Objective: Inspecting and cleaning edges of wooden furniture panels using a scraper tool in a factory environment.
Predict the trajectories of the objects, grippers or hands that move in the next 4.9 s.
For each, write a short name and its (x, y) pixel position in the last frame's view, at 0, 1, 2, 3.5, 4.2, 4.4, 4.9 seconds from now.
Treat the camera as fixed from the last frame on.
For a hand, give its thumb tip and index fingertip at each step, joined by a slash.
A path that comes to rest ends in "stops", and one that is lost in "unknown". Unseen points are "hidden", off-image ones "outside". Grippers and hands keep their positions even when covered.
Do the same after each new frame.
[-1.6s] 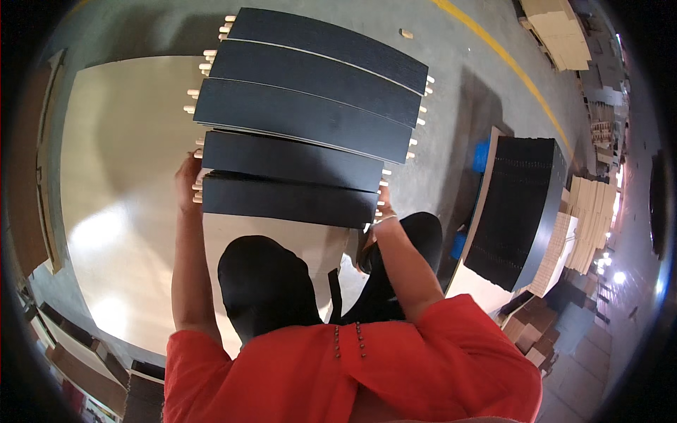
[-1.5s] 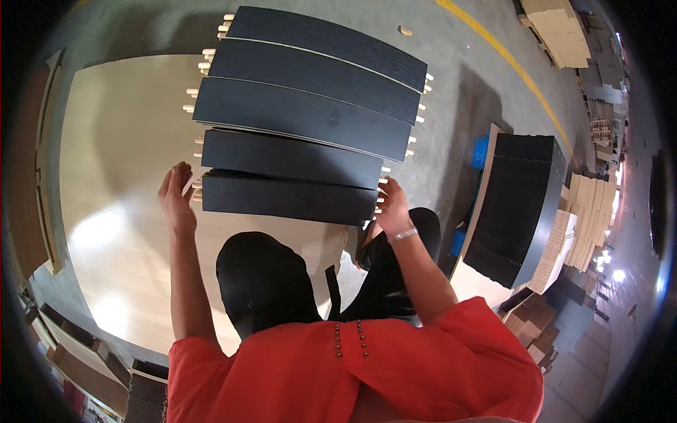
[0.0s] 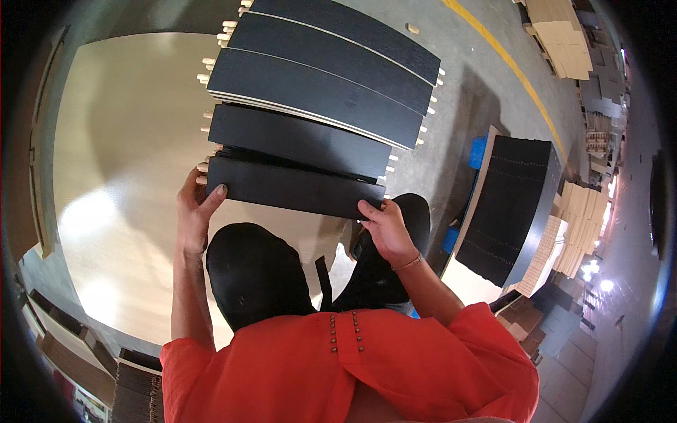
small stack of black doweled panels: (296, 188) (308, 163) (298, 214) (292, 204) (294, 186) stops
tall stack of black doweled panels: (299, 141) (299, 141) (299, 141) (299, 141) (304, 146) (306, 146) (306, 153)
left hand: (226, 186)/(219, 170) (214, 151)/(204, 134) (185, 211)/(170, 187) (211, 213)/(207, 189) (231, 161)/(224, 140) (227, 161)/(218, 140) (208, 150)/(207, 133)
right hand: (363, 202)/(358, 195) (406, 182)/(399, 174) (395, 248)/(412, 239) (373, 230)/(379, 220) (377, 191)/(383, 175) (375, 194)/(384, 177) (389, 180)/(381, 175)

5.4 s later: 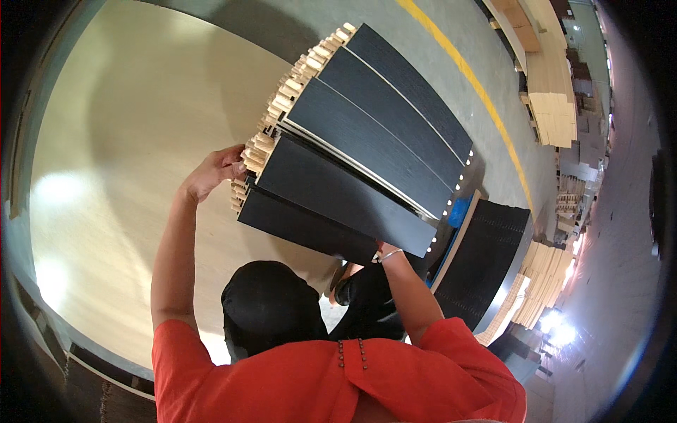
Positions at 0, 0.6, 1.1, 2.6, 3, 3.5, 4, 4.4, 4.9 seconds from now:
small stack of black doweled panels: (307, 227) (307, 227) (307, 227) (307, 227) (307, 227) (304, 220) (302, 217) (317, 216) (307, 209)
tall stack of black doweled panels: (341, 196) (345, 191) (341, 194) (355, 182) (349, 182) (344, 183) stops
left hand: (248, 166)/(249, 153) (253, 158)/(259, 143) (297, 257)/(318, 242) (251, 130)/(261, 138) (239, 126)/(251, 123) (221, 159)/(235, 156) (199, 160)/(222, 149) (227, 149)/(242, 139) (214, 160)/(224, 161)
right hand: (376, 204)/(365, 201) (372, 202)/(366, 195) (387, 249)/(393, 232) (398, 205)/(383, 198) (403, 212)/(387, 205) (379, 229)/(360, 225) (374, 222)/(354, 221) (394, 216)/(371, 216) (369, 219)/(354, 212)

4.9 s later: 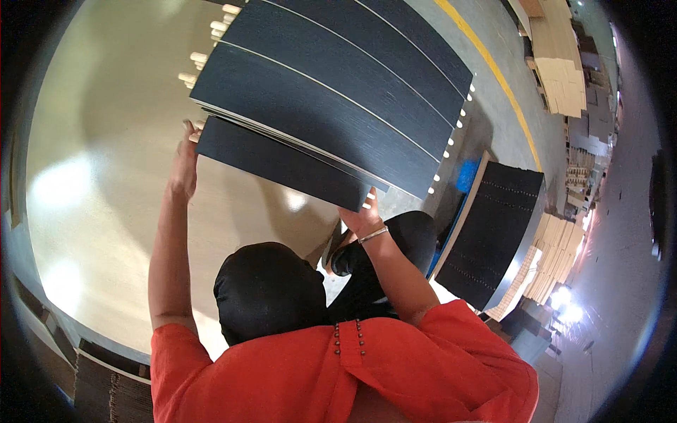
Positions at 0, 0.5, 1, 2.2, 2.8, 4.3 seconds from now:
small stack of black doweled panels: (284, 163) (282, 162) (280, 161) (257, 166) (257, 170) (305, 172)
left hand: (186, 122)/(201, 125) (195, 117)/(200, 112) (192, 121)/(199, 116) (201, 127)/(203, 113) (171, 110)/(189, 108) (164, 109)/(177, 62)
right hand: (364, 177)/(347, 170) (365, 173)/(349, 167) (363, 183)/(349, 177) (331, 178)/(321, 176) (347, 169)/(327, 165) (396, 200)/(421, 166)

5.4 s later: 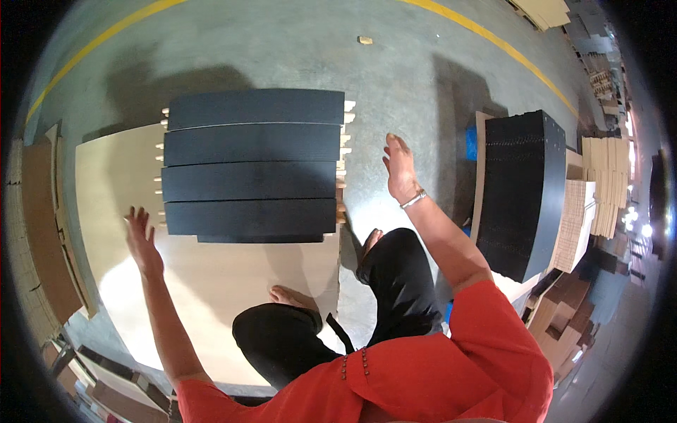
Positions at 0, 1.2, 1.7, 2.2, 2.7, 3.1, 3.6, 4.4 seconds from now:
left hand: (126, 219)/(132, 207) (439, 420)/(440, 415) (471, 409)/(470, 402) (469, 409)/(469, 404) (453, 421)/(454, 416) outside/(431, 422) outside outside
right hand: (390, 137)/(388, 136) (406, 221)/(411, 222) (380, 368)/(383, 360) outside/(393, 418) outside outside outside outside

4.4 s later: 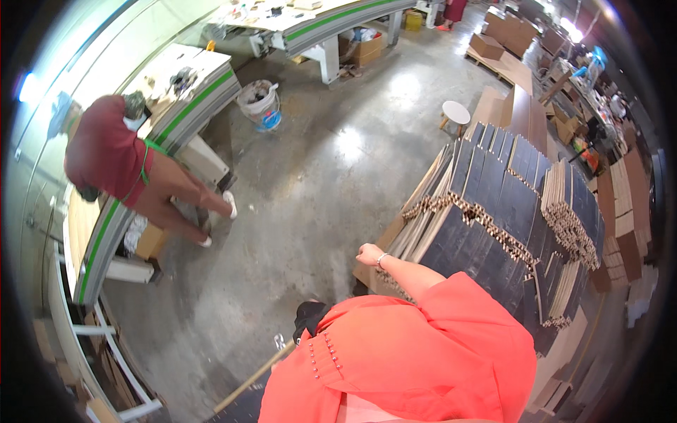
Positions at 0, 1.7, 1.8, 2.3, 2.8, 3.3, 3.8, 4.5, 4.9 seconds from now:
left hand: (285, 350)/(286, 352) (318, 82)/(316, 85) (329, 63)/(328, 67) (341, 64)/(337, 67) (370, 30)/(369, 33) (379, 7)/(379, 9) outside outside outside
right hand: (358, 259)/(361, 258) (405, 132)/(405, 139) (408, 123)/(407, 130) (430, 90)/(430, 94) (418, 46)/(419, 50) (418, 24)/(415, 27) outside/(393, 3) outside outside

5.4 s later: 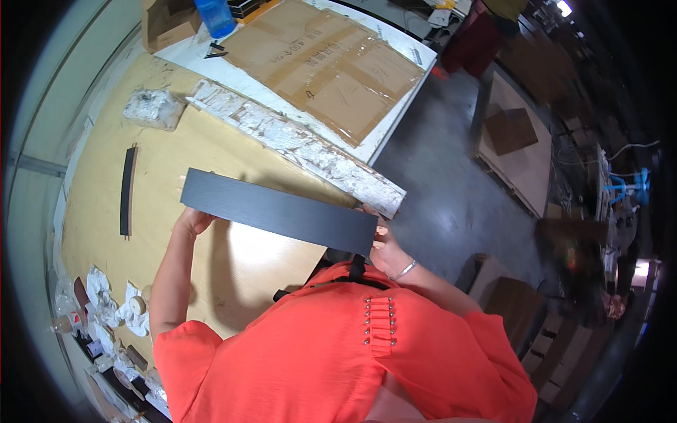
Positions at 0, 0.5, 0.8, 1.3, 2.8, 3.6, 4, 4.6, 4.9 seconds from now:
bundle of narrow black doweled panels: (278, 211) (280, 212) (289, 225) (361, 282) outside outside outside outside outside
left hand: (206, 179)/(226, 187) (207, 182)/(228, 186) (219, 183)/(240, 190) unknown
right hand: (368, 206)/(355, 211) (365, 207)/(361, 218) (371, 218)/(365, 223) (395, 260)/(390, 267) outside outside outside outside outside

